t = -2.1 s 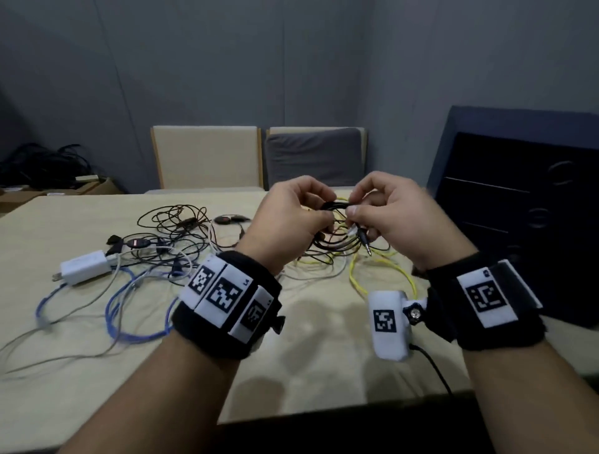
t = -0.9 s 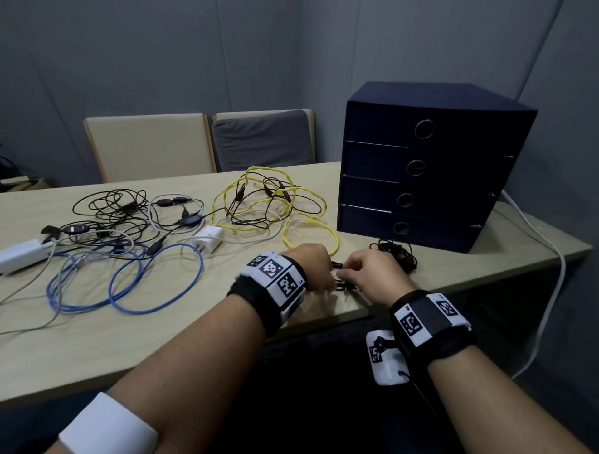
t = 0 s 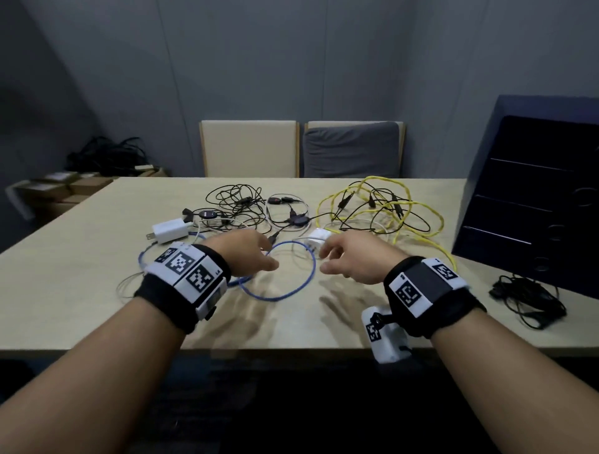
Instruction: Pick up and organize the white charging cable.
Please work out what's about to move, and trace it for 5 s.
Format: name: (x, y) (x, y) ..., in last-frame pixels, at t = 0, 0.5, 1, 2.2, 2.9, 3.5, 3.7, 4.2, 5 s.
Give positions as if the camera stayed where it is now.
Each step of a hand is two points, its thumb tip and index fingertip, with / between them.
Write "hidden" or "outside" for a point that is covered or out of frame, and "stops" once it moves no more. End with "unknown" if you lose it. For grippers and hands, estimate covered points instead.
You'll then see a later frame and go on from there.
white charging cable with adapter: (318, 238) (318, 238) (317, 237) (345, 117) (358, 166) (322, 133) (297, 135) (274, 138) (270, 148)
black cable with inline control: (299, 221) (299, 221) (299, 221) (299, 221) (299, 221) (299, 221) (299, 221) (313, 249) (389, 151)
left hand: (279, 264)/(272, 247) (273, 282)/(271, 263) (302, 236)/(294, 224) (335, 187)/(337, 158) (374, 128)/(373, 134) (344, 128)/(336, 114) (305, 133)/(302, 111) (282, 137)/(283, 114) (282, 158)/(276, 130)
right hand: (317, 265)/(318, 258) (311, 250)/(319, 219) (317, 255)/(313, 224) (363, 123)/(356, 97) (359, 181)/(356, 135) (321, 161)/(322, 130) (367, 115)/(368, 114) (329, 208)/(337, 214) (437, 131)/(428, 136)

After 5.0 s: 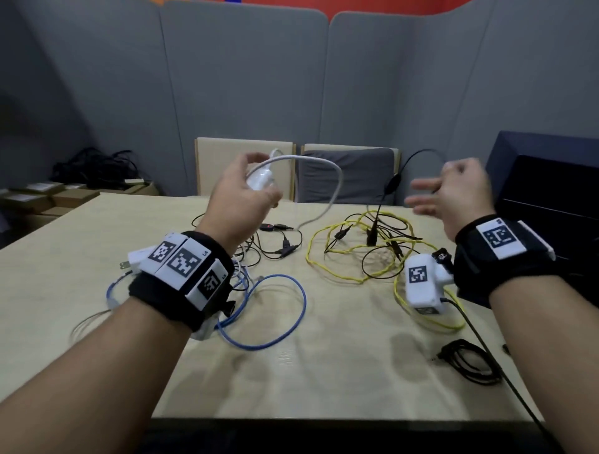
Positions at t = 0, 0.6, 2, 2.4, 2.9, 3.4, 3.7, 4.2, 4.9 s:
white charging cable with adapter: (265, 177) (320, 169) (337, 267) (342, 276) (350, 273) (349, 282) (337, 279) (315, 262) (319, 236)
black cable with inline control: (393, 184) (324, 259) stops
left hand: (278, 189)/(273, 158) (334, 179)/(328, 139) (323, 138)/(329, 150) (322, 174)/(324, 177) (324, 183)/(320, 191) (354, 216)/(355, 215) (308, 159)/(327, 172) (315, 140)/(319, 130) (311, 165)/(312, 179)
right hand: (447, 167)/(437, 172) (329, 179)/(336, 194) (346, 146)/(352, 109) (343, 139)/(343, 150) (405, 114)/(397, 128) (396, 115)/(389, 129) (393, 128)/(393, 148) (302, 201)/(305, 196) (372, 139)/(368, 140)

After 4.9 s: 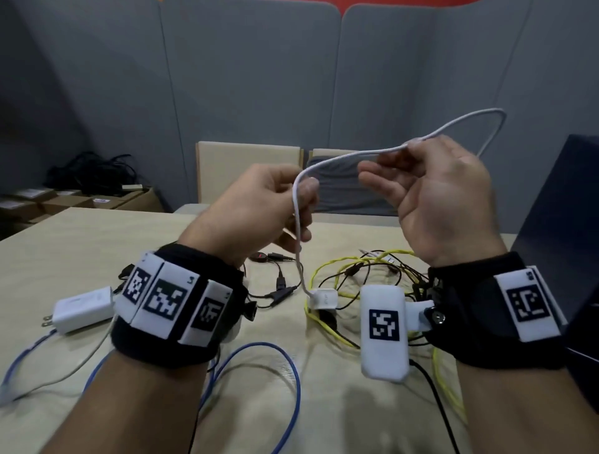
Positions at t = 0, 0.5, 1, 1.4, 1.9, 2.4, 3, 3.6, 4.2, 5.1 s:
white charging cable with adapter: (322, 298) (320, 302) (283, 313) (315, 307) (311, 298) (322, 234) (306, 239) (299, 278) (323, 265) (306, 239)
left hand: (312, 185)/(313, 208) (316, 186)/(322, 204) (332, 177)/(344, 205) (341, 196)/(351, 220) (351, 215)/(362, 229) (294, 150)/(309, 125) (316, 179)/(322, 145) (328, 188)/(360, 197) (317, 168)/(352, 158) (321, 176)/(316, 131)
right hand: (409, 146)/(405, 148) (381, 175)/(383, 199) (364, 166)/(363, 175) (424, 131)/(417, 160) (443, 126)/(431, 153) (339, 212)/(337, 226) (330, 233)/(330, 242) (350, 161)/(370, 173) (374, 168)/(370, 193) (322, 226)/(321, 230)

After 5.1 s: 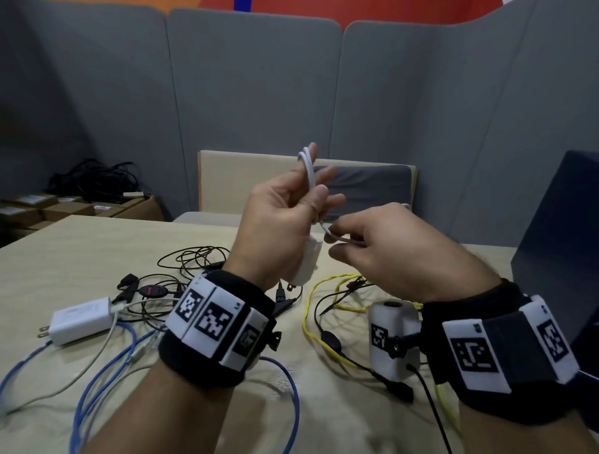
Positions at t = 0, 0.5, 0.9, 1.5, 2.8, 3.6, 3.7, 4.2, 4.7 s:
white charging cable with adapter: (306, 253) (298, 285) (309, 267) (311, 239) (318, 265) (271, 171) (281, 182) (260, 259) (283, 230)
left hand: (322, 191)/(317, 146) (341, 204)/(350, 231) (309, 171)/(332, 172) (309, 173)/(310, 134) (320, 172)/(353, 175) (291, 186)/(285, 140) (295, 198)/(310, 166) (289, 189)/(307, 215) (293, 203)/(303, 227)
right hand: (323, 240)/(321, 244) (343, 205)/(367, 203) (365, 200)/(361, 208) (321, 231)/(299, 213) (367, 160)/(367, 183) (323, 247)/(302, 244) (330, 242)/(292, 235) (319, 248)/(321, 219) (347, 211)/(340, 217)

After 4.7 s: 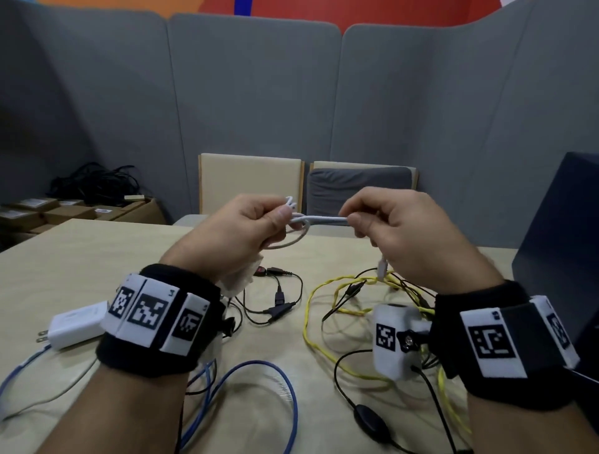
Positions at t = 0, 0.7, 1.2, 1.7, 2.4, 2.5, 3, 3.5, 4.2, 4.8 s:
white charging cable with adapter: (281, 234) (308, 263) (329, 255) (316, 233) (317, 236) (317, 237) (312, 232) (322, 252) (301, 226) (324, 228)
left hand: (291, 206)/(300, 231) (325, 185)/(339, 197) (347, 195)/(367, 171) (307, 192)/(329, 155) (310, 191)/(339, 159) (311, 194)/(343, 158) (299, 189)/(321, 157) (314, 200)/(328, 166) (283, 185)/(301, 159) (316, 189)/(330, 161)
right hand: (345, 215)/(338, 221) (321, 183)/(334, 196) (351, 165)/(358, 188) (346, 186)/(339, 189) (374, 184)/(362, 203) (376, 181)/(365, 199) (354, 190)/(365, 168) (322, 225)/(314, 225) (321, 242)/(327, 244) (329, 225)/(332, 224)

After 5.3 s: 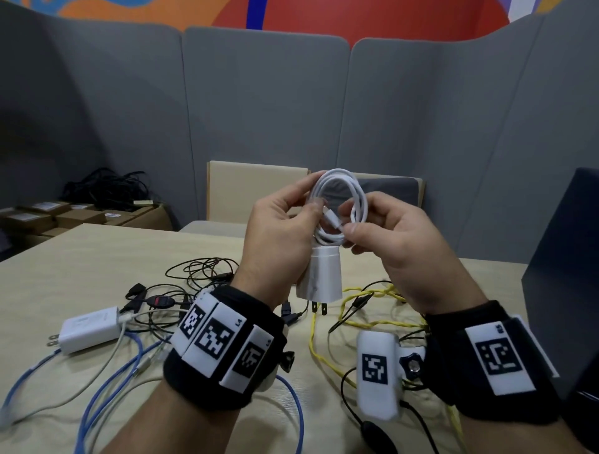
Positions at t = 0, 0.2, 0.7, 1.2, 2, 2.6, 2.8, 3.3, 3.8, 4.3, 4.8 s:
white charging cable with adapter: (327, 245) (333, 251) (319, 248) (338, 251) (343, 249) (335, 264) (337, 256) (335, 248) (334, 253) (334, 251) (330, 249)
left hand: (321, 199)/(335, 172) (330, 202)/(343, 178) (321, 200)/(332, 174) (349, 212)/(353, 192) (344, 220)/(355, 189) (343, 244)/(375, 207) (343, 224)/(353, 199) (336, 204)/(348, 190) (322, 212)/(357, 191) (322, 233)/(346, 190) (319, 196)/(349, 193)
right hand: (346, 229)/(336, 217) (356, 233)/(351, 215) (323, 234)/(320, 214) (346, 214)/(349, 214) (340, 211)/(344, 216) (332, 227)/(344, 220) (351, 200)/(371, 193) (361, 197)/(365, 183) (349, 222)/(360, 200) (348, 216)/(360, 196) (347, 211)/(359, 188)

